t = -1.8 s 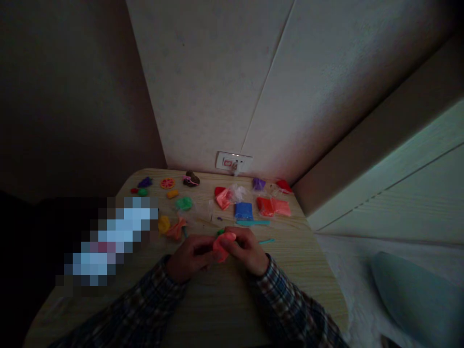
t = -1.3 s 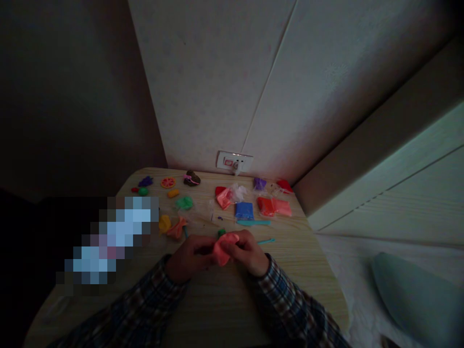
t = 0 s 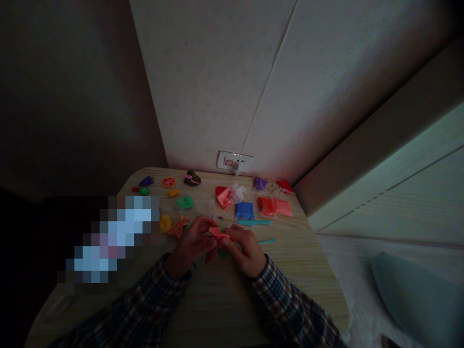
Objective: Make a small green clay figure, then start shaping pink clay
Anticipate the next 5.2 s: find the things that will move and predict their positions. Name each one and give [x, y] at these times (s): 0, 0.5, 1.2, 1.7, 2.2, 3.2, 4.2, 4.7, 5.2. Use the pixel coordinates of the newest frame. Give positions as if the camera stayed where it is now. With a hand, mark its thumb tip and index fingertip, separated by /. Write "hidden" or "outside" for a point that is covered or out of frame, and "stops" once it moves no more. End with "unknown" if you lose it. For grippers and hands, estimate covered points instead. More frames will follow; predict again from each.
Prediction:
left hand: [215, 241]/[214, 227] [218, 234]/[220, 224] [217, 235]/[221, 227] [219, 237]/[216, 242] [224, 241]/[219, 244] [220, 240]/[218, 241] [214, 231]/[216, 227] [218, 236]/[221, 228] [214, 231]/[218, 223]
right hand: [221, 239]/[218, 256] [221, 234]/[220, 245] [218, 234]/[225, 246] [219, 236]/[226, 250] [221, 234]/[224, 251] [221, 234]/[227, 250] [220, 235]/[219, 246] [217, 237]/[220, 243] [220, 239]/[214, 236]

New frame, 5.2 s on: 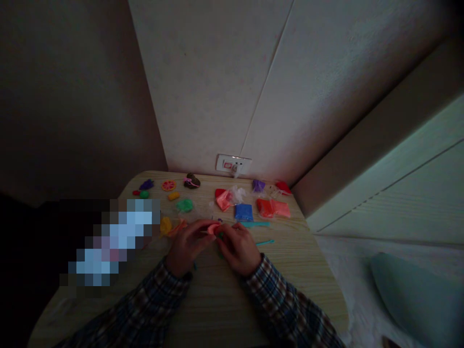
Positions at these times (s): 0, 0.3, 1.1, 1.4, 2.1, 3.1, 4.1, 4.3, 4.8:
pink clay piece: [214, 230] [214, 231] [216, 232] [215, 232] [215, 240] [216, 239] [217, 236] [219, 236] [211, 233]
left hand: [214, 232]/[218, 225] [211, 230]/[215, 226] [214, 233]/[220, 230] [217, 239]/[221, 229] [218, 240]/[217, 239] [219, 243]/[219, 234] [217, 242]/[222, 234] [219, 239]/[222, 231] [214, 234]/[214, 229]
right hand: [219, 240]/[214, 238] [221, 243]/[212, 238] [217, 236]/[220, 239] [217, 234]/[224, 237] [215, 238]/[220, 248] [218, 238]/[228, 251] [218, 235]/[223, 247] [220, 234]/[223, 246] [211, 239]/[213, 241]

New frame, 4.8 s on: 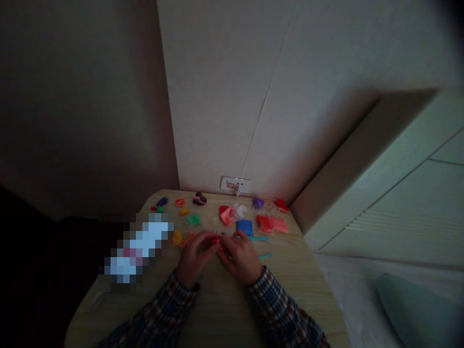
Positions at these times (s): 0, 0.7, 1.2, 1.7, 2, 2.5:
pink clay piece: [217, 243] [205, 260] [217, 252] [217, 252] [215, 251] [209, 255]
left hand: [220, 244]/[220, 239] [207, 259]/[210, 251] [220, 257]/[222, 246] [220, 255]/[216, 246] [216, 251]/[215, 246] [210, 257]/[210, 251]
right hand: [217, 248]/[218, 250] [205, 267]/[208, 267] [215, 265]/[216, 260] [214, 259]/[222, 250] [212, 257]/[213, 253] [207, 261]/[208, 260]

